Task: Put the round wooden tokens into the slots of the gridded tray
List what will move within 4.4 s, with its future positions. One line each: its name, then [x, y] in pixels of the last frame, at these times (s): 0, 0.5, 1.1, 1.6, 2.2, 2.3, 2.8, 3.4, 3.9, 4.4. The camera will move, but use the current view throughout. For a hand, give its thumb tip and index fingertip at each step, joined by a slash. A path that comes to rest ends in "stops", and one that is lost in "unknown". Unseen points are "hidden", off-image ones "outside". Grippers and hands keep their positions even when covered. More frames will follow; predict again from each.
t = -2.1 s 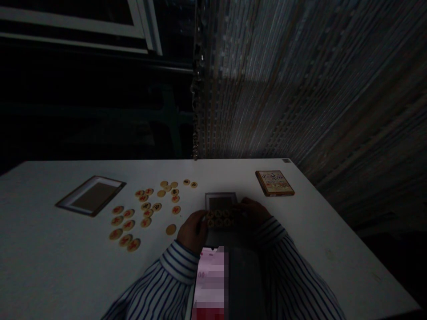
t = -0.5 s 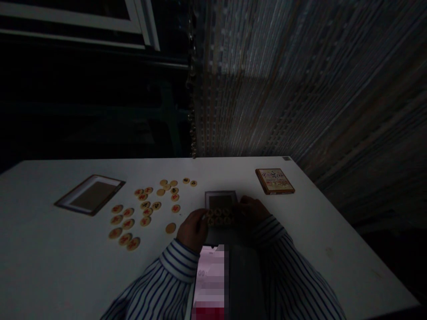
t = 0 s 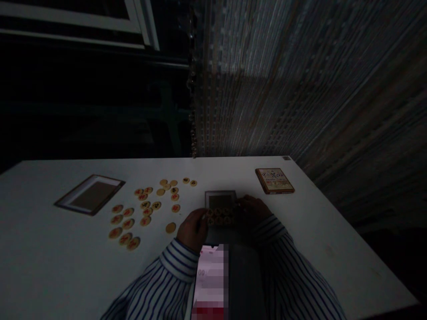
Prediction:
left hand: [205, 219]/[208, 210] [205, 219]/[208, 210] [201, 218]/[204, 210] [199, 215]/[201, 209] [200, 222]/[200, 221] [198, 224]/[199, 224] [168, 221]/[171, 219] [132, 215]/[139, 207] [139, 210]/[141, 201] [140, 210]/[142, 205]
right hand: [238, 208]/[234, 203] [237, 208]/[234, 201] [241, 204]/[237, 198] [246, 197]/[240, 193] [245, 195]/[240, 191] [245, 195]/[240, 191] [235, 194]/[232, 191] [196, 198]/[196, 199] [162, 203]/[160, 201] [151, 201]/[149, 199]

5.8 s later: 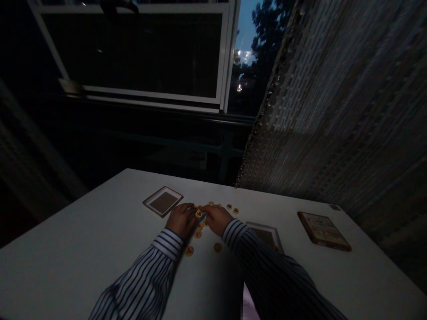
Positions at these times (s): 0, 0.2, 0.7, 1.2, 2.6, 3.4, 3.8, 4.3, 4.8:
round wooden token with black character: [199, 213] [202, 213] [214, 215] [228, 218] [251, 229] [258, 234] [260, 238] hidden hidden
left hand: [196, 217]/[198, 210] [200, 216]/[200, 209] [211, 219]/[213, 211] [226, 222]/[226, 213] [251, 234]/[250, 226] [259, 239]/[257, 233] [259, 243]/[258, 237] [257, 240]/[258, 237] [257, 241]/[257, 237]

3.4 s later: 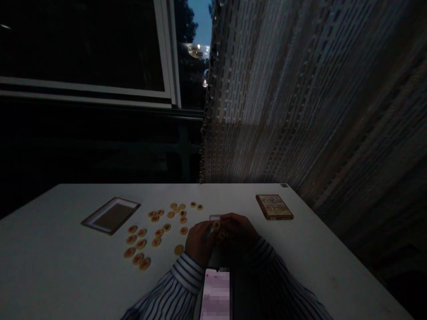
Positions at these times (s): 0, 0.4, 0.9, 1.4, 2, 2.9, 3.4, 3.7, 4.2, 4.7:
round wooden token with black character: [216, 225] [218, 228] hidden hidden [244, 230] [240, 220] [241, 225] [239, 225] hidden hidden
left hand: [216, 229]/[215, 224] [218, 233]/[217, 228] [215, 230]/[217, 227] [215, 231]/[217, 228] [210, 235]/[210, 226] stops
right hand: [222, 223]/[220, 220] [223, 229]/[219, 226] [224, 231]/[218, 226] [221, 236]/[217, 228] [236, 230]/[230, 221] [238, 225]/[235, 219] [238, 227]/[236, 224] stops

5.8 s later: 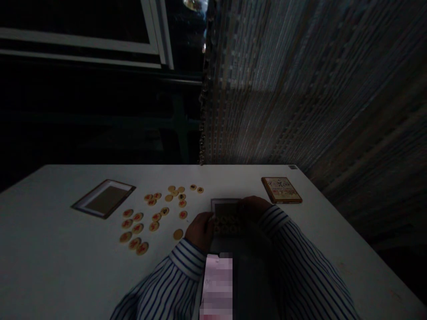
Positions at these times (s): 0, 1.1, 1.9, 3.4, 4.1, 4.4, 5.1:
left hand: [211, 221]/[214, 214] [211, 221]/[213, 214] [212, 221]/[214, 214] [165, 210]/[164, 201] [167, 214]/[166, 205] [167, 214]/[166, 205] [168, 209]/[166, 199]
right hand: [242, 213]/[237, 211] [242, 211]/[238, 210] [242, 212]/[238, 208] [203, 207]/[199, 204] [190, 220]/[186, 216] stops

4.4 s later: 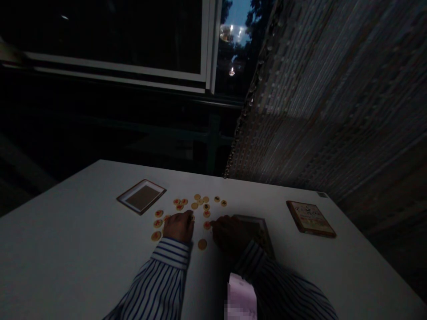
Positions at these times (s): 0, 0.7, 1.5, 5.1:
round wooden token with black character: [191, 219] [196, 212] [204, 215] [236, 226]
left hand: [191, 221]/[191, 212] [197, 217]/[195, 206] [205, 220]/[202, 208] [234, 228]/[234, 226]
right hand: [216, 232]/[212, 228] [216, 230]/[212, 226] [230, 221]/[226, 217] [237, 226]/[234, 225]

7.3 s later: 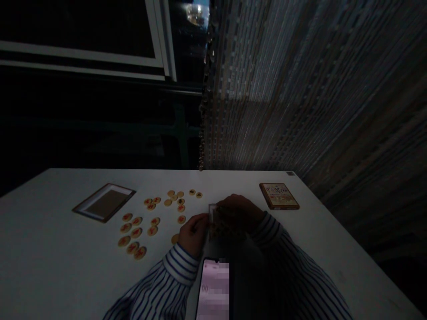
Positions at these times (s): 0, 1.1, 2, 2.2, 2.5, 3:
right hand: [221, 216]/[219, 211] [230, 213]/[232, 213] [230, 217]/[230, 215] stops

